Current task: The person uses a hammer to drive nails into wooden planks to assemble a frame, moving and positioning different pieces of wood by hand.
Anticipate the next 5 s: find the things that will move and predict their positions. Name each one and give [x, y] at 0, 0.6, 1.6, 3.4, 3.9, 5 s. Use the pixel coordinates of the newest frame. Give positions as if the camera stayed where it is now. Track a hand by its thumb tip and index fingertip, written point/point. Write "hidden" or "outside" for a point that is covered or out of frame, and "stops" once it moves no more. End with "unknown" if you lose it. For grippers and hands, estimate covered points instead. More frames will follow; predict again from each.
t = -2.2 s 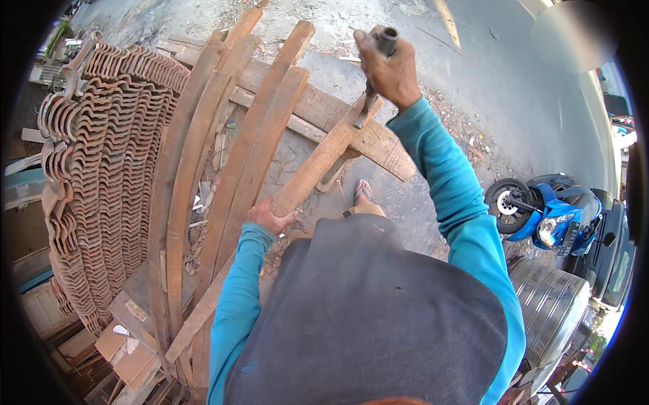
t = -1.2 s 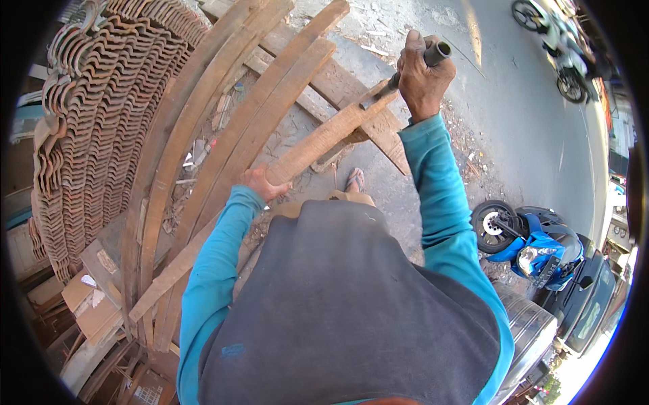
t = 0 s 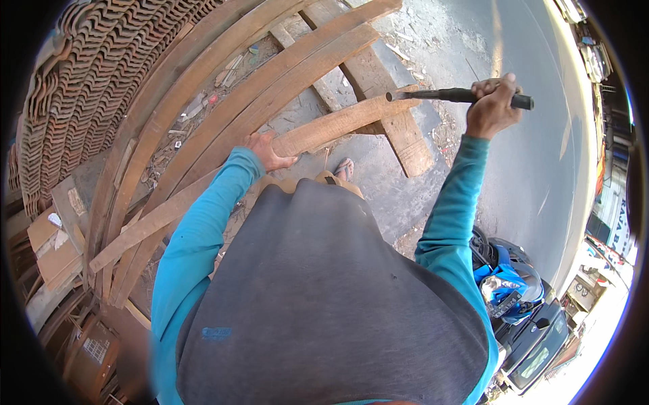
claw hammer: [448, 95] [445, 97] [440, 114] [196, 252] [216, 240] [199, 232]
long wooden plank: [269, 153] [270, 158] [266, 161] [178, 225] stops
short wooden block: [125, 163] [125, 163] [125, 163] [125, 163] [137, 153] [127, 158]
left hand: [291, 164]/[269, 142] [284, 165]/[265, 143] [291, 168]/[271, 143] [198, 249]/[190, 248] [126, 164]/[121, 176] [116, 171]/[112, 174]
right hand: [507, 75]/[497, 86] [498, 71]/[487, 81] [446, 75]/[439, 94] [192, 266]/[210, 246] [202, 236]/[204, 234] [189, 235]/[194, 235]

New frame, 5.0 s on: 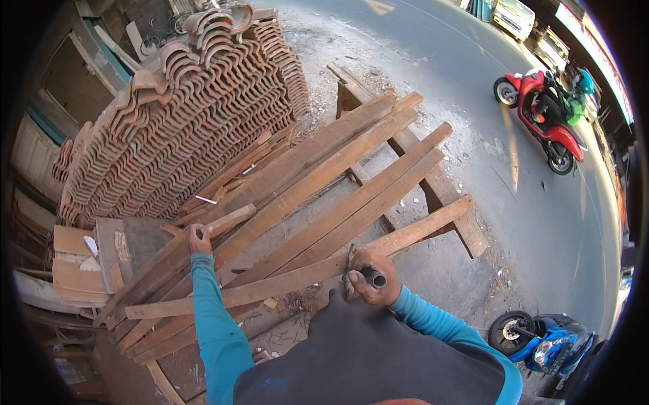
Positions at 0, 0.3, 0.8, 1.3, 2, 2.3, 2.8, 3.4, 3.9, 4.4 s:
claw hammer: [363, 271] [356, 256] [373, 262] [400, 256] [370, 271] [305, 297] [253, 306] [159, 335] [145, 333] [147, 341]
long wooden plank: [314, 273] [314, 273] [264, 284] [290, 289] [294, 295] [250, 298] stops
short wooden block: [225, 222] [178, 250] [245, 318] [287, 317] [317, 344] [297, 357] [213, 330] [192, 319] [198, 307] [201, 308]
left hand: [209, 229]/[202, 230] [144, 265]/[145, 259] [216, 299]/[219, 309] [250, 302]/[257, 301] [294, 342]/[300, 348] [299, 375]/[298, 371] [228, 343]/[222, 344] [204, 330]/[197, 332] [208, 320]/[204, 322] [209, 320]/[205, 323]
right hand: [351, 274]/[356, 274] [362, 252]/[366, 247] [354, 247]/[360, 247] [384, 260]/[388, 263] [347, 268]/[355, 267] [295, 286]/[310, 283] [231, 292]/[244, 283] [140, 322]/[149, 316] [120, 342]/[128, 333] [126, 355]/[130, 345]

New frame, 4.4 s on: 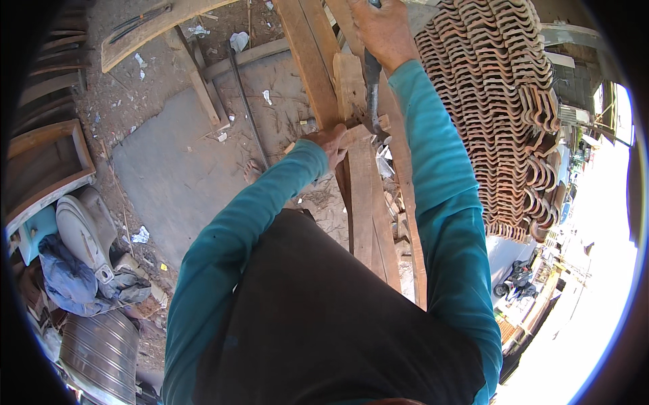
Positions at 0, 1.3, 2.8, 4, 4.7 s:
claw hammer: [372, 69] [382, 108] [425, 168] [428, 241] [396, 90]
short wooden block: [354, 135] [340, 122] [345, 137] [332, 124] [329, 139]
left hand: [342, 150]/[336, 137] [337, 141]/[323, 119] [331, 164]/[326, 138] [322, 152]/[309, 121] [321, 154]/[310, 135]
right hand: outside/[364, 7] [385, 10]/[390, 28] [449, 123]/[441, 117] [468, 241]/[453, 235] [417, 6]/[411, 35]

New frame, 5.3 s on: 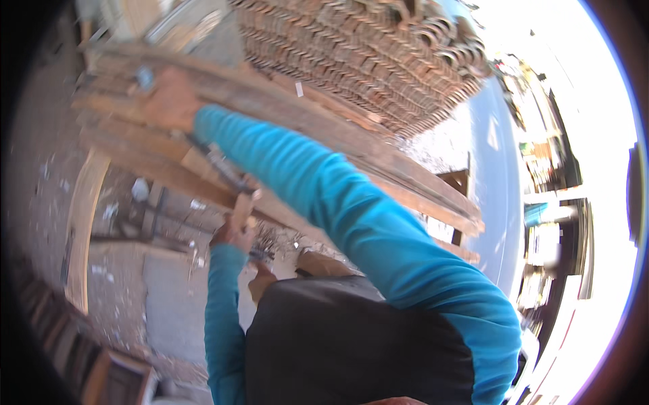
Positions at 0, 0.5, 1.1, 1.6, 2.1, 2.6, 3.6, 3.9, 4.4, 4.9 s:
claw hammer: [203, 147] [152, 82] [267, 160] [263, 170] [386, 217] [407, 260] [388, 324] [388, 300] [398, 287] [434, 275]
long wooden plank: [294, 220] [294, 220] [294, 220] [294, 220] [294, 220] [294, 220] [377, 263] [350, 257] [341, 235] [354, 227]
short wooden block: [241, 211] [238, 209] [251, 194] [243, 196] [230, 201] [267, 241] [367, 267] [358, 258] [305, 221] [316, 203]
left hand: [247, 227]/[233, 216] [245, 220]/[226, 201] [251, 218]/[234, 204] [249, 220]/[231, 208] [248, 221]/[231, 213] [282, 243]/[276, 237] [352, 260]/[371, 250] [337, 263]/[355, 246] [280, 233]/[302, 211] [296, 217]/[311, 193]
right hand: [134, 98]/[147, 96] [140, 108]/[150, 102] [223, 126]/[234, 132] [263, 144]/[269, 141] [409, 213]/[397, 216] [422, 251]/[415, 257] [414, 300]/[405, 302] [425, 294]/[414, 292] [425, 266]/[414, 267] [428, 262]/[430, 263]

